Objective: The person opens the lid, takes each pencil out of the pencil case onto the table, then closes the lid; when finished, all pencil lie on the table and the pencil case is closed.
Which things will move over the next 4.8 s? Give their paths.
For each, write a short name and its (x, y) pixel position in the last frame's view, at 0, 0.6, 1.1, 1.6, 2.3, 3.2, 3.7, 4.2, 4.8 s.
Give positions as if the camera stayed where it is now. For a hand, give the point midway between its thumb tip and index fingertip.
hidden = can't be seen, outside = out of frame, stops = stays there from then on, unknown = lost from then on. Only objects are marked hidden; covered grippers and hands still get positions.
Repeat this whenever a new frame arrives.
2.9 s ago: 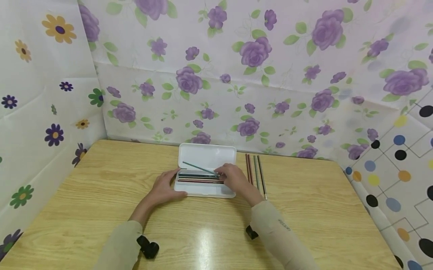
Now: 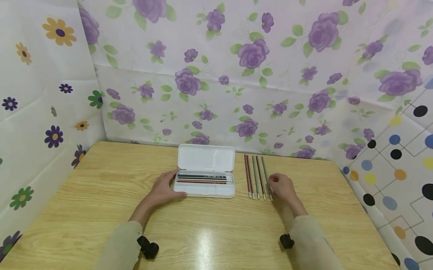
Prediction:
tan yellow pencil: (204, 180) (204, 180) (204, 180) (204, 180) (201, 178) (223, 160) (239, 155) (254, 157) (270, 163)
right hand: (266, 177) (242, 171) (213, 175) (209, 178) (209, 176) (222, 164) (239, 163) (251, 164) (266, 168)

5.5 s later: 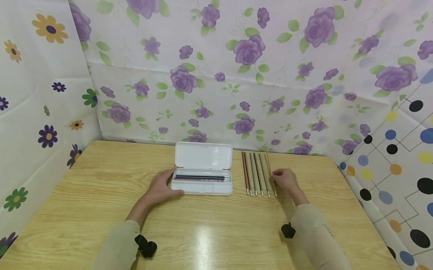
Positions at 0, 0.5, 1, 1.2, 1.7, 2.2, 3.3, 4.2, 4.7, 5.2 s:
dark blue pencil: (202, 176) (202, 176) (202, 176) (202, 176) (202, 176) (202, 176) (201, 178) (200, 170) (217, 152) (234, 150)
right hand: (268, 175) (267, 175) (268, 171) (265, 167) (233, 170) (214, 174) (209, 178) (210, 174) (221, 165) (234, 160)

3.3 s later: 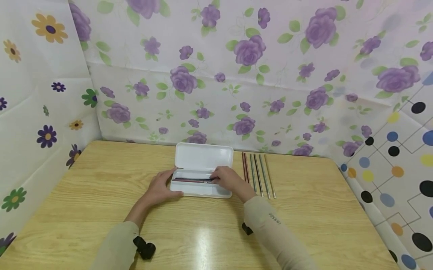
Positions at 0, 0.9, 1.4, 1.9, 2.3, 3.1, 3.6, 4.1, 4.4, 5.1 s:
dark blue pencil: (200, 179) (200, 170) (217, 153) (234, 151) (252, 153) (274, 172) (275, 177) stops
right hand: (209, 179) (210, 175) (221, 165) (234, 161) (250, 161) (271, 178) (273, 180) (272, 179) (272, 179) (252, 167)

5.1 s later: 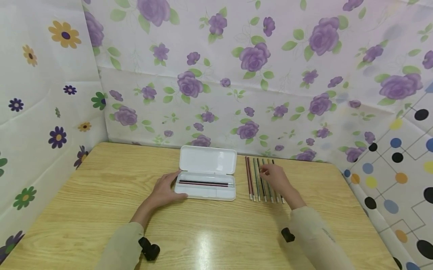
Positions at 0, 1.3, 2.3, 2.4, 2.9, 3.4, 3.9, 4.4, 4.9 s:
dark green pencil: (205, 181) (203, 182) (203, 175) (204, 172) (223, 156) (245, 153) (269, 160) (283, 173) (284, 180)
right hand: (255, 170) (211, 180) (212, 178) (212, 176) (227, 166) (246, 162) (266, 166) (280, 177) (281, 183)

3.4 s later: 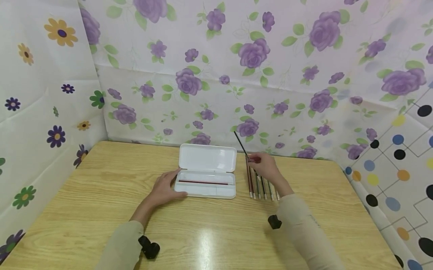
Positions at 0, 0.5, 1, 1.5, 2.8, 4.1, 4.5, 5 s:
dark green pencil: (245, 151) (269, 158) (283, 171) (284, 178) stops
red pencil: (205, 182) (205, 182) (205, 182) (205, 182) (205, 182) (203, 178) (205, 178) (202, 171)
right hand: (246, 160) (267, 164) (280, 174) (281, 181) (261, 169) (212, 180) (213, 180) (212, 175)

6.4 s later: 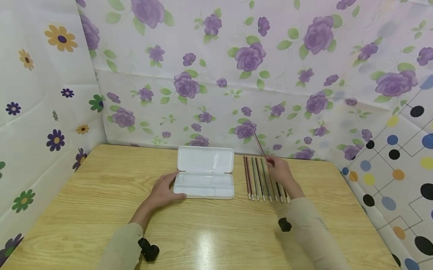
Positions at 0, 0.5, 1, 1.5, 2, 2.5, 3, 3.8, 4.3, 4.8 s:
red pencil: (264, 152) (282, 164) (287, 176) (287, 180) stops
right hand: (263, 161) (281, 171) (285, 180) (285, 183) (285, 183) (284, 179) (266, 170) (224, 175) (209, 181) (208, 184)

